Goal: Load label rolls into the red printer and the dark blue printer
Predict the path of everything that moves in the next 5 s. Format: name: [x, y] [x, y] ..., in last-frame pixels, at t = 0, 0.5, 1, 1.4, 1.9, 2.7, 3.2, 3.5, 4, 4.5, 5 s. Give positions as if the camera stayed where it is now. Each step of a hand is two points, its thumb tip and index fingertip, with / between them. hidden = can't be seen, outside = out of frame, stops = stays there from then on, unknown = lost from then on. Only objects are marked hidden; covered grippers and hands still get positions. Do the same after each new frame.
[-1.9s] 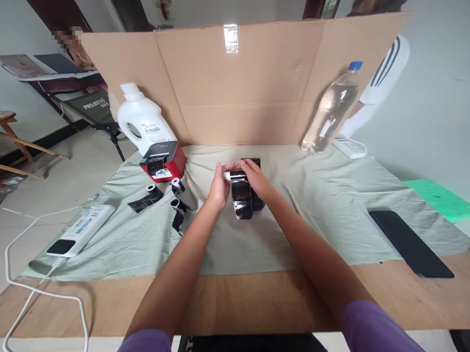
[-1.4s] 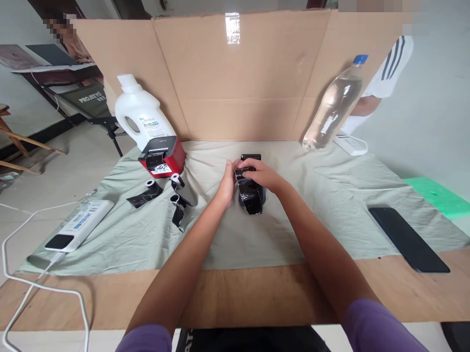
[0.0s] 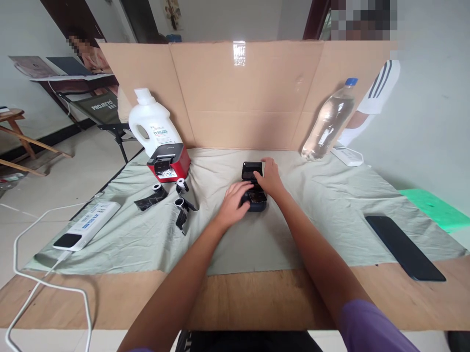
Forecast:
dark blue label printer: [255, 196] [254, 196] [253, 196] [252, 195] [273, 178] [331, 171] [327, 170] stops
red label printer with black lid: [170, 162] [170, 162] [170, 162] [170, 162] [170, 162] [170, 162] [170, 162] [170, 162] [170, 162] [168, 160] [226, 160]
left hand: [249, 200]/[256, 187] [250, 212]/[256, 210] [252, 214]/[258, 213] [253, 212]/[244, 185] [276, 195]/[263, 169] [331, 183]/[323, 164] [298, 172]/[292, 158] [178, 146]/[175, 141] [147, 161]/[144, 161] [153, 159]/[156, 156] [219, 165]/[211, 148]
right hand: [256, 172]/[258, 162] [259, 177]/[257, 175] [252, 189]/[254, 179] [249, 190]/[256, 181] [274, 157]/[271, 170] [359, 162]/[337, 164] [380, 144]/[366, 139] [267, 162]/[262, 158] [187, 165]/[187, 162] [171, 164]/[173, 157] [222, 194]/[236, 156]

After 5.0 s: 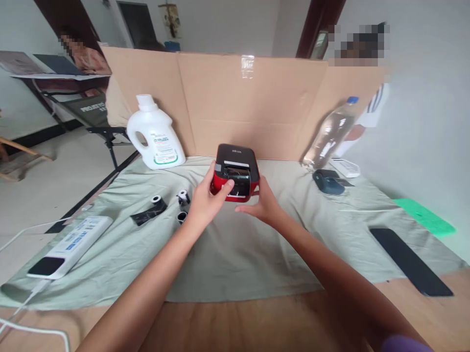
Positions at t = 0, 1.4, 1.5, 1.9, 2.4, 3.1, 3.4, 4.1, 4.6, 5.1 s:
red label printer with black lid: [236, 173] [258, 200] stops
black label roll with white core: hidden hidden hidden hidden hidden [260, 206] [260, 206] [260, 206] [258, 199] [255, 193]
left hand: [232, 180]/[221, 160] [245, 210]/[243, 198] [243, 209]/[244, 200] [237, 201]/[243, 207] [239, 204]/[245, 203] [238, 202]/[244, 202] [239, 202]/[244, 203] [239, 202]/[245, 203] [239, 202]/[245, 202] [229, 199]/[235, 197]
right hand: [233, 210]/[247, 169] [263, 223]/[276, 192] [265, 222]/[275, 193] [263, 222]/[274, 194] [266, 221]/[275, 192] [284, 175]/[275, 165] [282, 181]/[274, 171] [265, 183]/[257, 183] [254, 199]/[259, 197] [256, 185]/[248, 188]

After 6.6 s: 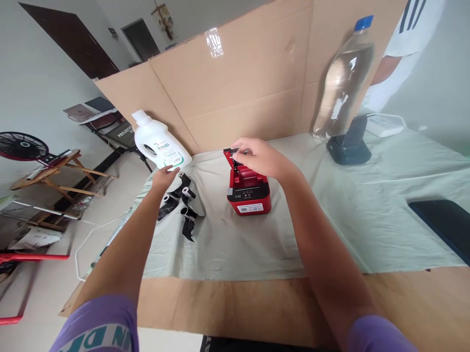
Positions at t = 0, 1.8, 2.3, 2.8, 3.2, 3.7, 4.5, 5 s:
black label roll with white core: [169, 199] [246, 172] [248, 177] [250, 182] [250, 188] [251, 189] hidden hidden
left hand: [180, 171]/[174, 172] [247, 205]/[232, 185] [243, 200]/[239, 187] [244, 201]/[242, 190] [244, 203]/[246, 197] [240, 205]/[246, 201] [238, 210]/[245, 207] [226, 196]/[233, 186]
right hand: [235, 158]/[231, 152] [245, 172]/[239, 170] [248, 173]/[243, 173] [251, 177]/[245, 176] [252, 158]/[259, 163] [253, 152]/[257, 158] [260, 177]/[257, 157] [260, 182]/[251, 166]

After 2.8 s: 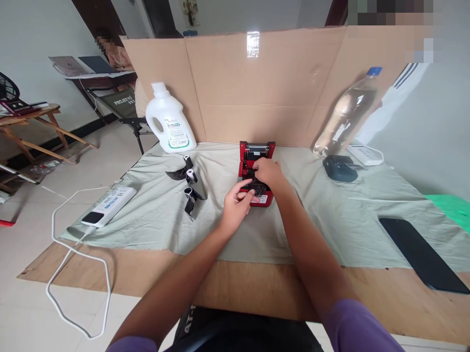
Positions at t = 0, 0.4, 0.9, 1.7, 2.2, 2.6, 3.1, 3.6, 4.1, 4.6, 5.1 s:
black label roll with white core: [187, 162] [187, 162] [187, 162] [187, 162] [187, 162] [187, 162] [187, 162] [187, 162] [186, 160] [184, 161] [178, 180]
left hand: [256, 189]/[252, 181] [256, 191]/[255, 187] [251, 192]/[255, 190] [247, 198]/[253, 196] [236, 184]/[242, 177] [235, 183]/[242, 176] [238, 181]/[243, 177] [232, 180]/[237, 174] [189, 161]/[186, 155] [186, 163]/[185, 162] [175, 179]/[174, 177]
right hand: [259, 173]/[253, 171] [267, 154]/[270, 161] [270, 150]/[270, 156] [269, 173]/[267, 156] [269, 178]/[262, 162] [269, 177]/[262, 162] [269, 177]/[261, 164] [272, 173]/[265, 164] stops

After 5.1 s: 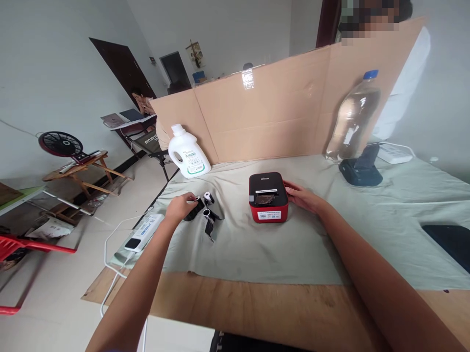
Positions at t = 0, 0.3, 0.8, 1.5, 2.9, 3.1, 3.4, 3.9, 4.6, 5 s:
dark blue label printer: [360, 172] [360, 172] [360, 172] [360, 172] [321, 181] [277, 188] [265, 194] [266, 197] stops
red label printer with black lid: [268, 198] [268, 198] [230, 170] [197, 179] stops
left hand: [195, 202]/[194, 201] [228, 193]/[230, 189] [216, 171]/[221, 166] [189, 175]/[192, 177] [281, 202]/[284, 201] [266, 193]/[269, 192] [253, 194]/[256, 192] stops
right hand: [284, 188]/[276, 180] [286, 200]/[280, 188] [236, 188]/[239, 163] [199, 186]/[200, 174] [319, 187]/[341, 182] unknown

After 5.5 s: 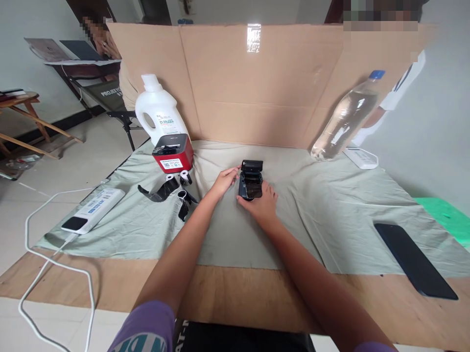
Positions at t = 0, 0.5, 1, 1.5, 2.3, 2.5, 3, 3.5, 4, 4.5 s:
black label roll with white core: [252, 182] [252, 182] [249, 175] [174, 168] [168, 196] [169, 202] stops
black label roll with white core: [171, 183] [171, 183] [171, 183] [174, 180] [178, 175] [179, 174] [168, 161] [251, 173] [250, 180] [250, 180]
left hand: [238, 171]/[242, 168] [244, 169]/[247, 170] [248, 182]/[252, 176] [184, 168]/[176, 158] [169, 182]/[170, 171] [175, 177]/[186, 165] [185, 165]/[180, 156] [254, 185]/[240, 167] [250, 189]/[243, 183] [253, 191]/[248, 190]
right hand: [240, 196]/[257, 183] [240, 196]/[257, 182] [240, 197]/[258, 184] [240, 197]/[257, 184] [240, 196]/[257, 183] [240, 196]/[258, 183] [239, 198]/[258, 177] [257, 171]/[257, 170] [255, 172]/[253, 172] [256, 162]/[256, 156]

